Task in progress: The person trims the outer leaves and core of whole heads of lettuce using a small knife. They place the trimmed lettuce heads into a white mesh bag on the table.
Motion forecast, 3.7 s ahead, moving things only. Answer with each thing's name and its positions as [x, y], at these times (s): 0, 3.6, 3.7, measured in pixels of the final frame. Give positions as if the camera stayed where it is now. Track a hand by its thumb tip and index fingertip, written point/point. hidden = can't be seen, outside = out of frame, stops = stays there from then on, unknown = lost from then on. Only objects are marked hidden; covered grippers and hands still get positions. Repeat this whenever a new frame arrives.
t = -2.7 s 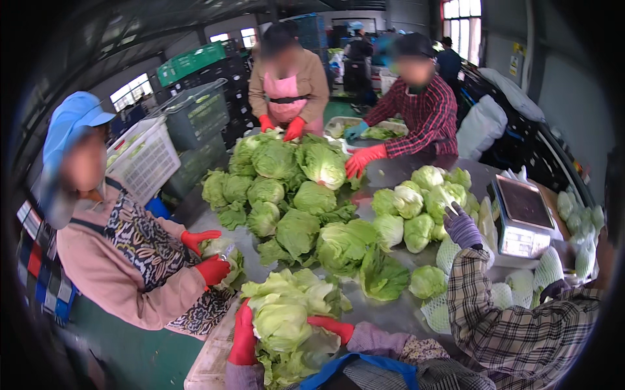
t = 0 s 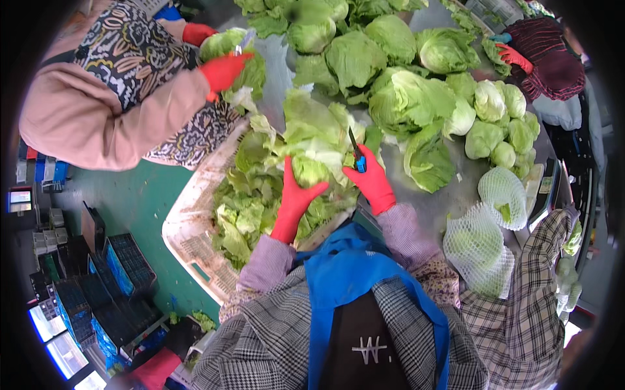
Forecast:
pale green lettuce head: [312, 164] [331, 173] [330, 174]
left hand: [326, 186]/[290, 157] [347, 199]/[310, 158] [345, 198]/[309, 160]
right hand: [345, 168]/[358, 145] [354, 169]/[371, 141] [355, 170]/[370, 143]

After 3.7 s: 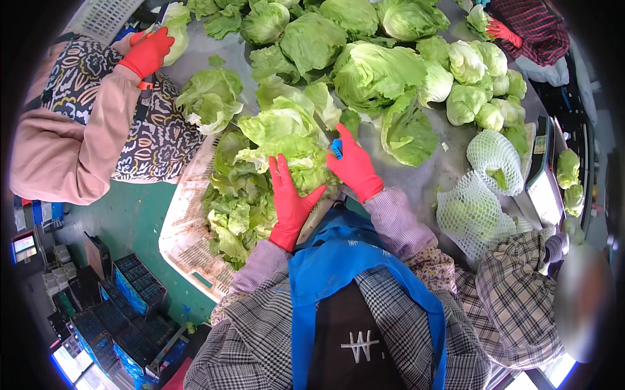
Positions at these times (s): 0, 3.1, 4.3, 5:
small knife with blue handle: [334, 144] [309, 149] [291, 153] [308, 167]
pale green lettuce head: [304, 166] [259, 179] [245, 169] [247, 167]
left hand: [323, 188]/[278, 155] [265, 209]/[232, 159] [244, 175]/[220, 161] [262, 165]/[232, 148]
right hand: [330, 157]/[342, 126] [298, 176]/[301, 132] [276, 186]/[284, 120] [289, 179]/[289, 147]

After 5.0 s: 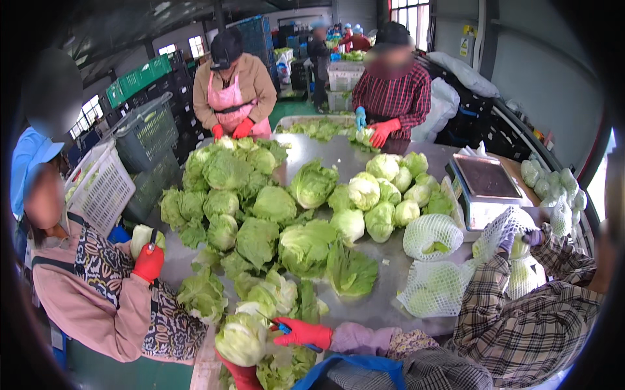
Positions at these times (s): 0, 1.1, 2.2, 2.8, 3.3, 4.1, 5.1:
small knife with blue handle: [284, 329] [278, 325] [296, 322] hidden hidden [320, 235] [289, 337]
pale green lettuce head: [242, 338] [234, 347] [225, 343] [366, 267] [382, 250] stops
large leafy lettuce head: [309, 247] [309, 247] [309, 247] [309, 247] [309, 247] [300, 254] [258, 328]
left hand: [253, 336]/[229, 329] [222, 342]/[220, 326] [261, 345]/[249, 330] [352, 261]/[357, 260] [354, 286]/[346, 268] [270, 293]/[262, 284] [253, 335]/[235, 319]
right hand: [273, 339]/[267, 321] [273, 340]/[264, 321] [288, 336]/[278, 318] [318, 364]/[308, 353] [337, 352]/[326, 345] [311, 244]/[318, 223] [300, 352]/[287, 336]

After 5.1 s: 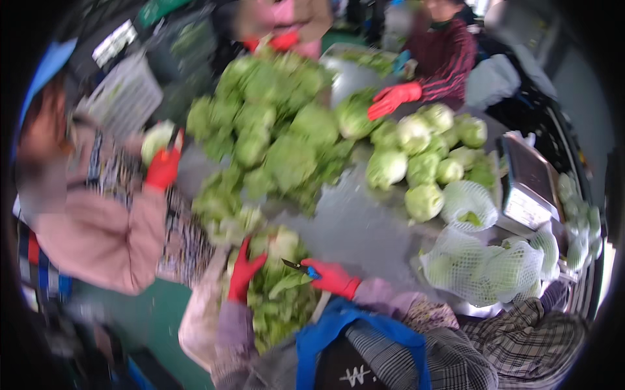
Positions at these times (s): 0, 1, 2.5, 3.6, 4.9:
small knife with blue handle: [307, 270] [335, 248] [322, 259] [334, 241] [329, 224]
large leafy lettuce head: [276, 253] [304, 251] [290, 249] [307, 242] [300, 244]
left hand: [270, 260]/[254, 238] [312, 255]/[286, 234] [292, 263]/[265, 245] [297, 253]/[286, 232] [312, 299]/[309, 290]
right hand: [313, 290]/[305, 268] [336, 256]/[345, 237] [318, 270]/[321, 247] [323, 258]/[334, 227] [313, 237]/[327, 216]

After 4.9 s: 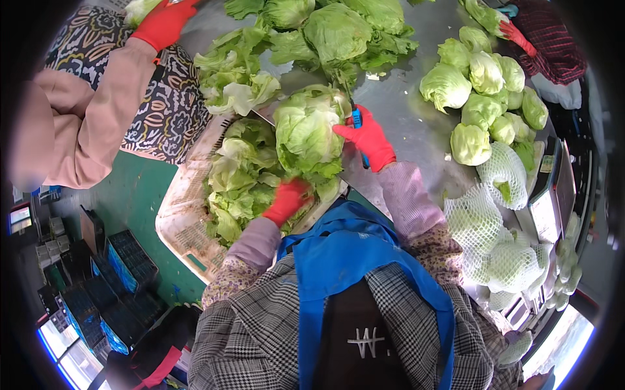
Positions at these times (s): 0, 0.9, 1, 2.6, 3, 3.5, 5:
small knife with blue handle: [355, 117] [347, 149] [346, 149] [368, 135] [339, 165] [330, 143] [315, 173]
left hand: [307, 199]/[306, 187] [323, 148]/[289, 109] [323, 149]/[291, 109] [308, 166]/[275, 128] [314, 157]/[284, 122] [310, 157]/[284, 132] [314, 139]/[300, 110]
right hand: [333, 128]/[353, 107] [342, 159]/[354, 126] [342, 159]/[354, 125] [353, 143]/[366, 121] [333, 174]/[346, 145] [322, 158]/[336, 121] [321, 182]/[315, 152]

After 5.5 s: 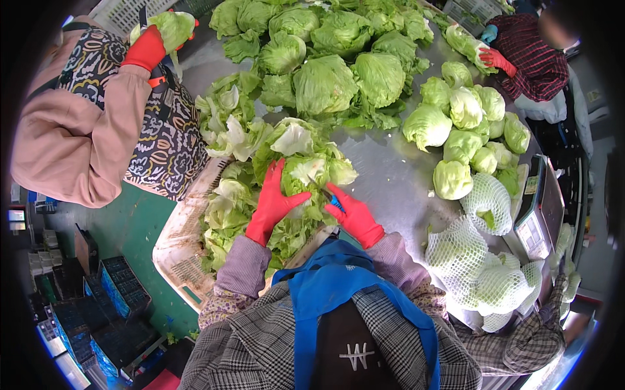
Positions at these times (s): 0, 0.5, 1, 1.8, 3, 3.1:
small knife with blue handle: [332, 199] [325, 189] [326, 180] [327, 165] [298, 192] [298, 192]
large leafy lettuce head: [306, 176] [306, 177] [295, 186] [291, 192] [244, 197] [247, 194]
left hand: [309, 196]/[282, 158] [310, 197]/[284, 158] [295, 208]/[271, 173] [295, 202]/[256, 187] [217, 213]/[216, 186] [223, 209]/[222, 183]
right hand: [327, 209]/[332, 184] [325, 198]/[334, 178] [339, 169]/[339, 165] [314, 176]/[330, 151] [285, 209]/[284, 157] [283, 209]/[281, 158]

